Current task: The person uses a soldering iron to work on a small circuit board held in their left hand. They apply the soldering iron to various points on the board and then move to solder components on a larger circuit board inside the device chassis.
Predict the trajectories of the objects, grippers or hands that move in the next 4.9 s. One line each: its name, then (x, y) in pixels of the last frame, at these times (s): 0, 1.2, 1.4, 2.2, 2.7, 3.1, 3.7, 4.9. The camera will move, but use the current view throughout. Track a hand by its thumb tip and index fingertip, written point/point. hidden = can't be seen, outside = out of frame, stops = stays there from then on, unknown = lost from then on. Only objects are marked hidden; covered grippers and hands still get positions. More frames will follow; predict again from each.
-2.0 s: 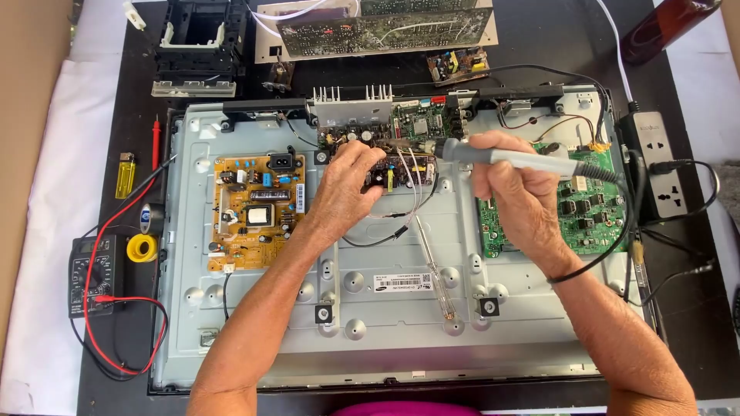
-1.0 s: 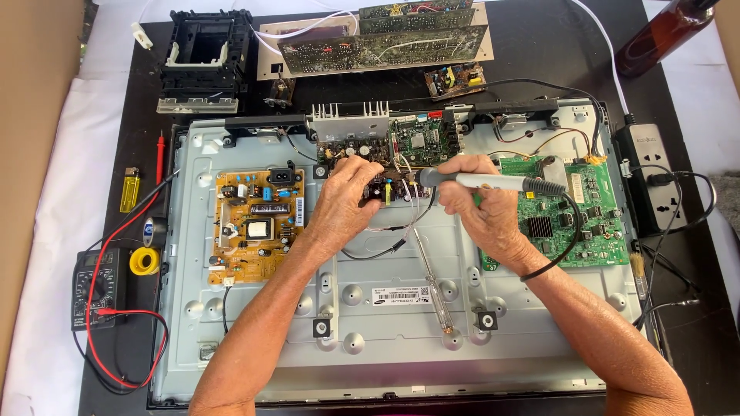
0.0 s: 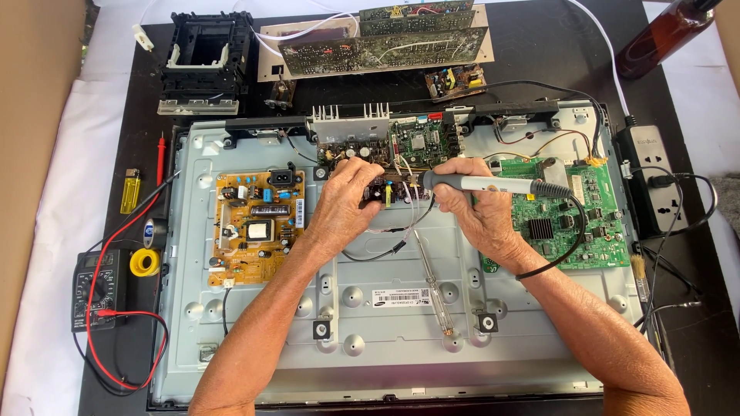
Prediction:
grey and white soldering iron: (466, 183) (463, 184) (463, 184) (470, 184) (472, 179) (485, 168) (502, 165) (488, 174)
right hand: (439, 185)/(439, 169) (437, 186)/(438, 172) (438, 187)/(438, 173) (444, 185)/(444, 171) (445, 179)/(447, 165) (459, 169)/(452, 161) (482, 158)/(474, 163) (463, 169)/(460, 167)

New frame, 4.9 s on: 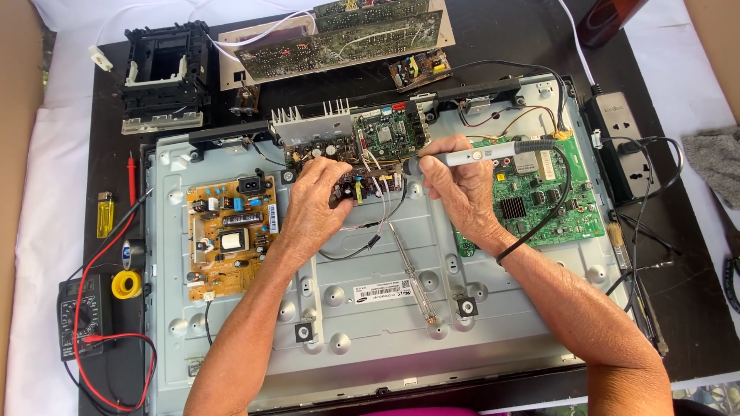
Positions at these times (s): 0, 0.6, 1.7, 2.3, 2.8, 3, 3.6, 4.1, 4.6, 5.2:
grey and white soldering iron: (450, 159) (446, 163) (442, 162) (448, 158) (441, 165) (438, 195) (389, 179) (484, 249) (511, 225) (430, 149)
left hand: (348, 200)/(351, 171) (347, 202)/(351, 171) (347, 201)/(352, 169) (349, 199)/(352, 168) (357, 203)/(353, 166) (367, 206)/(368, 165) (370, 201)/(353, 162) (443, 264)/(442, 281) (449, 241)/(457, 198) (354, 208)/(345, 173)
right hand: (424, 157)/(423, 155) (419, 161)/(417, 158) (418, 163)/(416, 157) (424, 158)/(419, 154) (412, 175)/(411, 156) (409, 204)/(403, 185) (650, 273)/(559, 282) (635, 256)/(688, 288) (517, 228)/(485, 214) (411, 153)/(408, 141)

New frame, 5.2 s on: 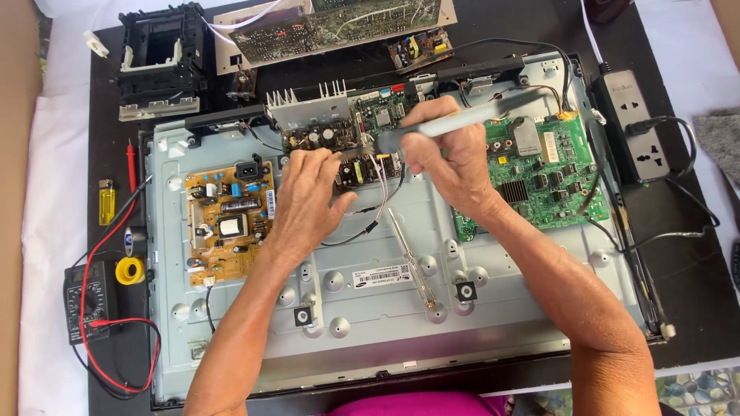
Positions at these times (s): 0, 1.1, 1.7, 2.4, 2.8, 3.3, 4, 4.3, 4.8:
grey and white soldering iron: (427, 129) (429, 170) (435, 183) (431, 151) (494, 128) (432, 164) (434, 155) stops
small dark circuit board with yellow parts and wires: (367, 170) (355, 175) (345, 182) (341, 166) (356, 164) (356, 173) stops
left hand: (352, 192)/(343, 157) (336, 196)/(336, 163) (332, 208)/(327, 176) (325, 190)/(322, 154) (344, 184)/(339, 146) (337, 191)/(339, 155) (337, 192)/(334, 160) stops
right hand: (406, 134)/(404, 121) (393, 177)/(398, 162) (400, 179)/(403, 175) (406, 153)/(410, 146) (462, 121)/(461, 118) (397, 167)/(401, 152) (406, 154)/(409, 143) stops

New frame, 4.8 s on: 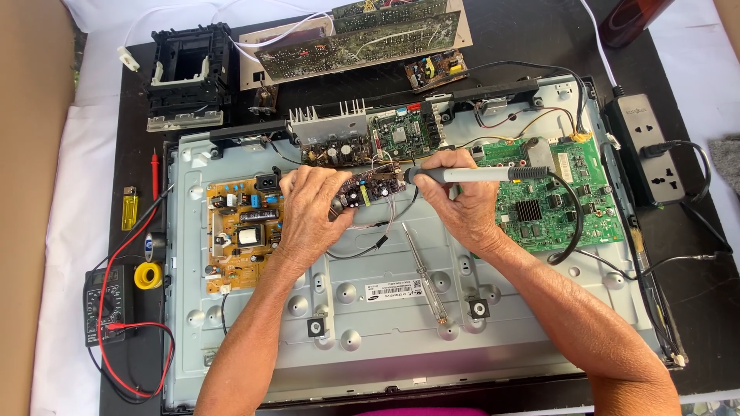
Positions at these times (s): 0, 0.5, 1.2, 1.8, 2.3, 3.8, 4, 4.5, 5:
grey and white soldering iron: (447, 176) (452, 169) (483, 141) (475, 140) (468, 145) (468, 146) (486, 139) (512, 127) (482, 142)
right hand: (418, 174)/(425, 163) (420, 169)/(429, 160) (459, 135)/(450, 136) (450, 137)/(447, 137) (441, 145)/(440, 142) (443, 145)/(443, 144) (460, 135)/(457, 134) (487, 121)/(488, 119) (453, 136)/(461, 132)

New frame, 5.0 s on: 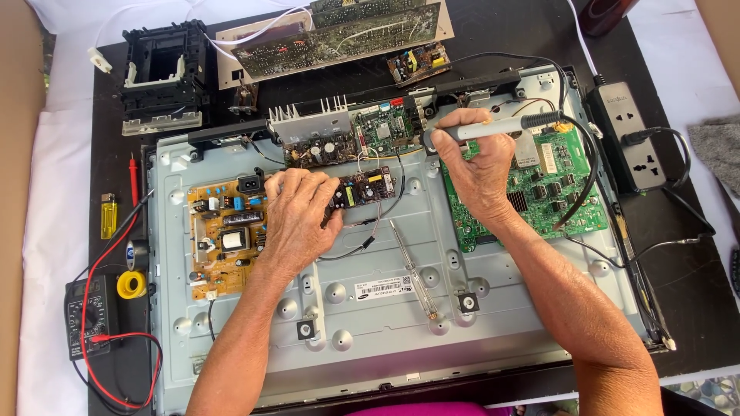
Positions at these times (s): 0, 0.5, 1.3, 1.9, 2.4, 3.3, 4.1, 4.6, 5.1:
grey and white soldering iron: (465, 133) (476, 123) (471, 126) (475, 124) (481, 121) (595, 187) (439, 150) stops
right hand: (435, 128)/(444, 124) (448, 115)/(452, 116) (445, 120)/(452, 119) (446, 118)/(454, 116) (454, 116)/(458, 114) (567, 192)/(568, 183) (422, 162)/(421, 144) (421, 149)/(421, 140) (419, 150)/(419, 142)

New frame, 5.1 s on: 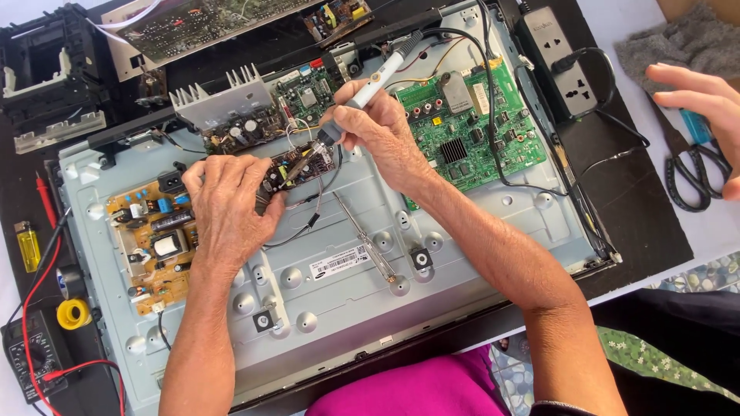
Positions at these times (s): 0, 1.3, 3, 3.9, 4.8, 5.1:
grey and white soldering iron: (355, 104) hidden hidden (395, 120) (353, 40) (424, 14)
small dark circuit board with yellow parts and wires: (297, 168) (275, 174) (275, 174) (294, 165) (255, 180) (255, 180)
left hand: (279, 194)/(267, 163) (397, 206)/(378, 134) (240, 134)/(251, 128) (283, 195)/(271, 164) (477, 287)/(486, 220) (494, 270)/(452, 267)
right hand: (337, 110)/(337, 102) outside/(292, 4) unknown

